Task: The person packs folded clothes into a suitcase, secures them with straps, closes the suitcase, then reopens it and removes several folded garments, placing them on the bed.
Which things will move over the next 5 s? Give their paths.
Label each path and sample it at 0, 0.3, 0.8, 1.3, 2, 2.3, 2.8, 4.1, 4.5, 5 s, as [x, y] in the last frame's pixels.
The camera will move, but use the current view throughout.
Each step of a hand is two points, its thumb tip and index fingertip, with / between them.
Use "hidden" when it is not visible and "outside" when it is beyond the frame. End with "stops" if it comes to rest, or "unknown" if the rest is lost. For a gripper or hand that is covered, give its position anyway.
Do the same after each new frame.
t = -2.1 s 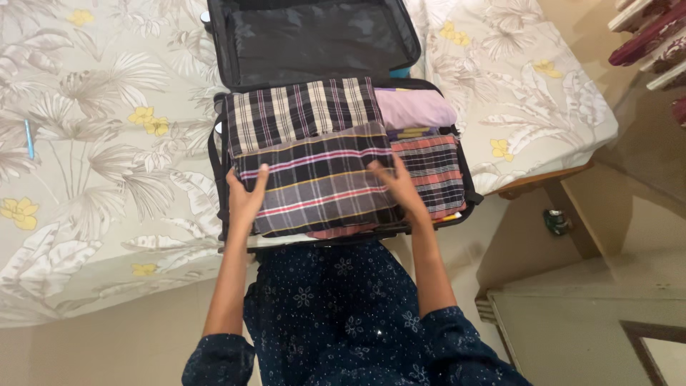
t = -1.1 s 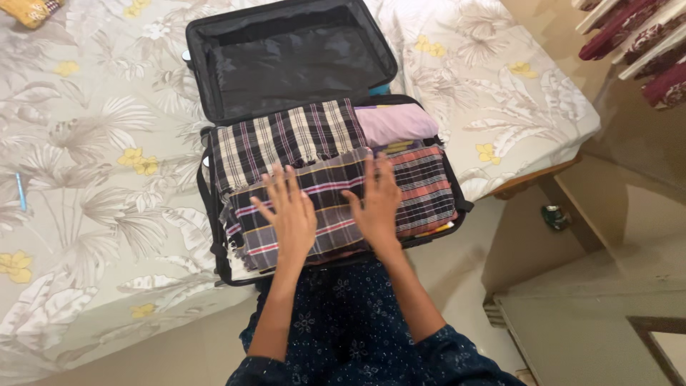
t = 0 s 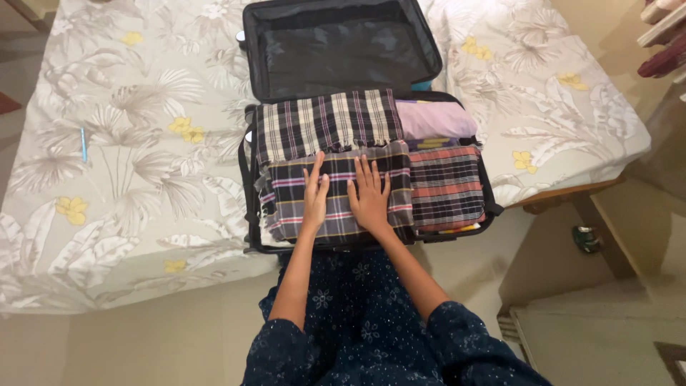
black buckle strap: [243, 166] [243, 166] [243, 166] [243, 166] [241, 156] [184, 161] [275, 140] [331, 148] [325, 148] [326, 147]
left hand: [326, 174]/[319, 152] [314, 171]/[317, 150] [273, 171]/[288, 152] [205, 188]/[223, 173] [250, 172]/[256, 174] [185, 165]/[171, 158] [279, 143]/[263, 138] [336, 146]/[336, 154] [326, 144]/[329, 153] [326, 144]/[329, 153]
right hand: [348, 182]/[358, 157] [355, 168]/[350, 187] [325, 160]/[334, 180] [284, 191]/[316, 190] [288, 185]/[319, 189] [289, 184]/[318, 189] [290, 183]/[317, 187] [301, 183]/[314, 187] [356, 191]/[353, 189] [510, 209]/[486, 214]

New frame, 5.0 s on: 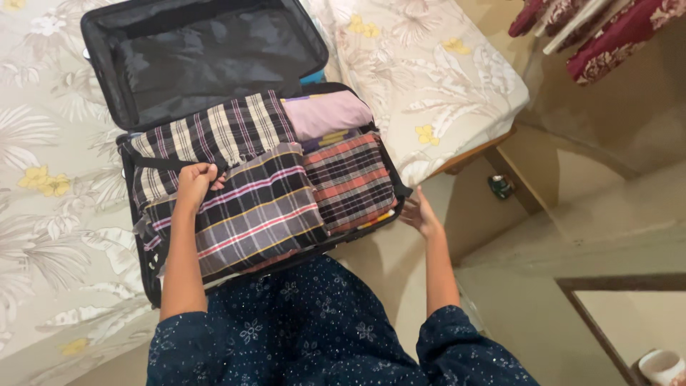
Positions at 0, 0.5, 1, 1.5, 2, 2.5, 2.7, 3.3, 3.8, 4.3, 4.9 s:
black buckle strap: [214, 168] [210, 170] [206, 173] [205, 173] [201, 173] [222, 172] [228, 172] [232, 173] [229, 173] [222, 175] [228, 180]
black buckle strap: [405, 193] [428, 122] [319, 131] [314, 138] [309, 141] [271, 150] [259, 167] stops
left hand: [216, 164]/[223, 172] [211, 166]/[219, 175] [208, 168]/[216, 175] [207, 168]/[215, 176] [204, 168]/[212, 176] [228, 174]/[234, 181] [241, 173]/[244, 182] [243, 173]/[249, 178] [242, 168]/[245, 181] [228, 166]/[225, 174] [219, 198]/[191, 177]
right hand: [419, 184]/[401, 193] [442, 120]/[432, 118] [325, 135]/[332, 119] [322, 133]/[319, 143] [318, 137]/[316, 138] [278, 155]/[287, 157] [265, 172]/[270, 173] [259, 173]/[265, 175] [265, 172]/[266, 173] [307, 188]/[307, 179] [270, 191]/[267, 168]

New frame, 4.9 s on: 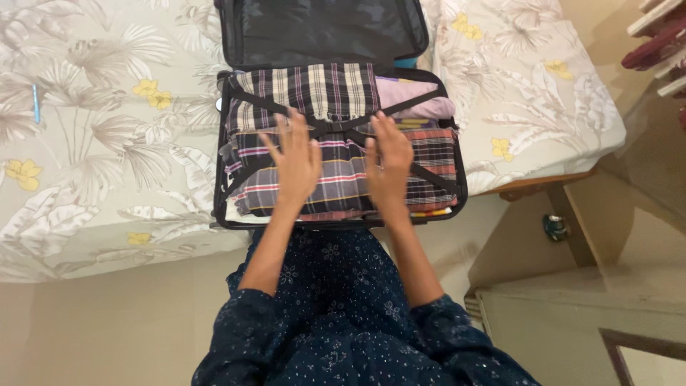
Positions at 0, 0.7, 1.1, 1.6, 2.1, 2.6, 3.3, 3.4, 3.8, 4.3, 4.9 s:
blue hard-shell suitcase: [337, 128] [337, 128] [337, 128] [337, 128] [337, 128] [337, 128] [337, 128] [337, 128] [337, 128] [342, 116] [337, 102]
left hand: [317, 141]/[298, 114] [342, 164]/[325, 134] [342, 227]/[348, 181] [311, 223]/[302, 187] [316, 219]/[317, 190] [321, 218]/[317, 190] [256, 230]/[246, 229] [264, 227]/[257, 219] [275, 212]/[278, 211] [295, 215]/[281, 207] [268, 189]/[264, 183]
right hand: [368, 147]/[372, 125] [342, 169]/[351, 142] [369, 218]/[375, 186] [372, 223]/[372, 217] [366, 211]/[368, 210] [369, 215]/[368, 212] [402, 226]/[413, 226] [399, 224]/[412, 222] [403, 211]/[384, 210] [402, 200]/[385, 194] [392, 182]/[371, 186]

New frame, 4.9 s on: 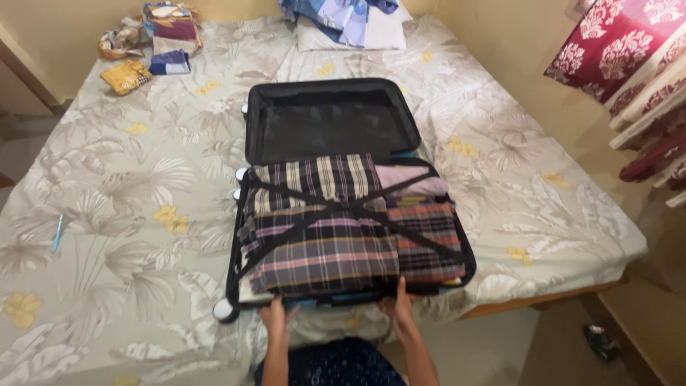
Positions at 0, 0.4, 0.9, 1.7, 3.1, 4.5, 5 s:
blue hard-shell suitcase: [345, 207] [345, 213] [340, 212] [333, 209] [334, 221] [340, 216] [342, 212]
left hand: [281, 292]/[277, 287] [283, 297]/[280, 296] [281, 301]/[281, 304] [268, 307]/[272, 309] [351, 229]/[338, 201] [295, 105]/[312, 121] [271, 56]/[272, 59]
right hand: [404, 277]/[383, 285] [402, 284]/[402, 283] [399, 293]/[409, 296] [405, 140]/[410, 145] [419, 152]/[422, 133] [425, 178]/[432, 170] [429, 175]/[438, 176]

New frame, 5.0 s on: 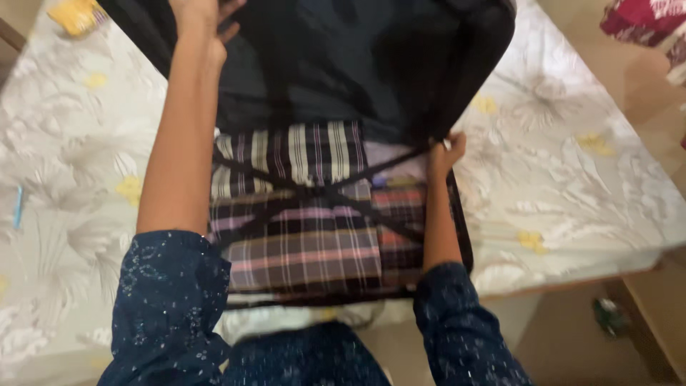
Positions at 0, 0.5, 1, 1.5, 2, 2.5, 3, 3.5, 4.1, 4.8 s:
blue hard-shell suitcase: [327, 188] [331, 203] [326, 208] [323, 211] [319, 204] [323, 202] [319, 200] [319, 208] [325, 214] [329, 209]
left hand: outside [288, 121]/[295, 135] [279, 254]/[288, 263] [284, 306]/[285, 315] [284, 307]/[287, 307] [213, 291]/[231, 284] [205, 292]/[209, 287] [209, 298]/[216, 292] [234, 313]/[229, 313] [228, 333]/[234, 330]
right hand: [437, 141]/[448, 143] [433, 181]/[422, 174] [433, 233]/[403, 219] [419, 282]/[398, 275] [397, 306]/[383, 298] [347, 286]/[335, 281] [342, 281]/[336, 278] [349, 283]/[339, 282] [358, 301]/[345, 292] [274, 368]/[274, 357]

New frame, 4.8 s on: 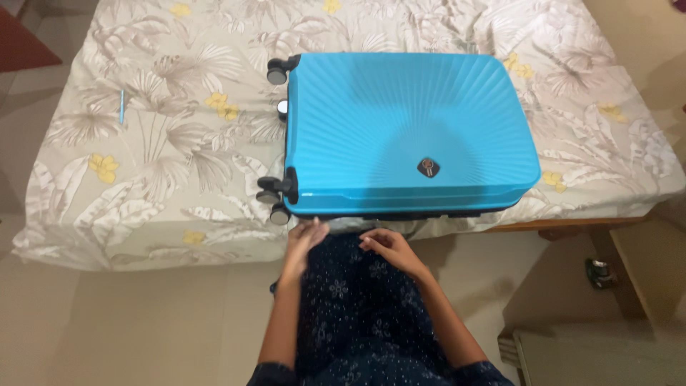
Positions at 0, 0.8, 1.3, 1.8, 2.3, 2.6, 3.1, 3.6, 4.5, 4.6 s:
left hand: [320, 224]/[322, 225] [292, 86]/[293, 84] [298, 84]/[299, 80] [292, 83]/[291, 80] [284, 96]/[283, 94] [272, 102]/[276, 94] [278, 91]/[281, 85] [275, 108]/[274, 104] [284, 90]/[282, 83] [282, 92]/[278, 83]
right hand: [369, 241]/[363, 239] [354, 124]/[366, 95] [344, 143]/[356, 114] [345, 142]/[357, 112] [347, 151]/[355, 123] [347, 156]/[353, 127] [347, 155]/[353, 125] [347, 156]/[352, 127] [339, 166]/[343, 129] [329, 212]/[318, 161]

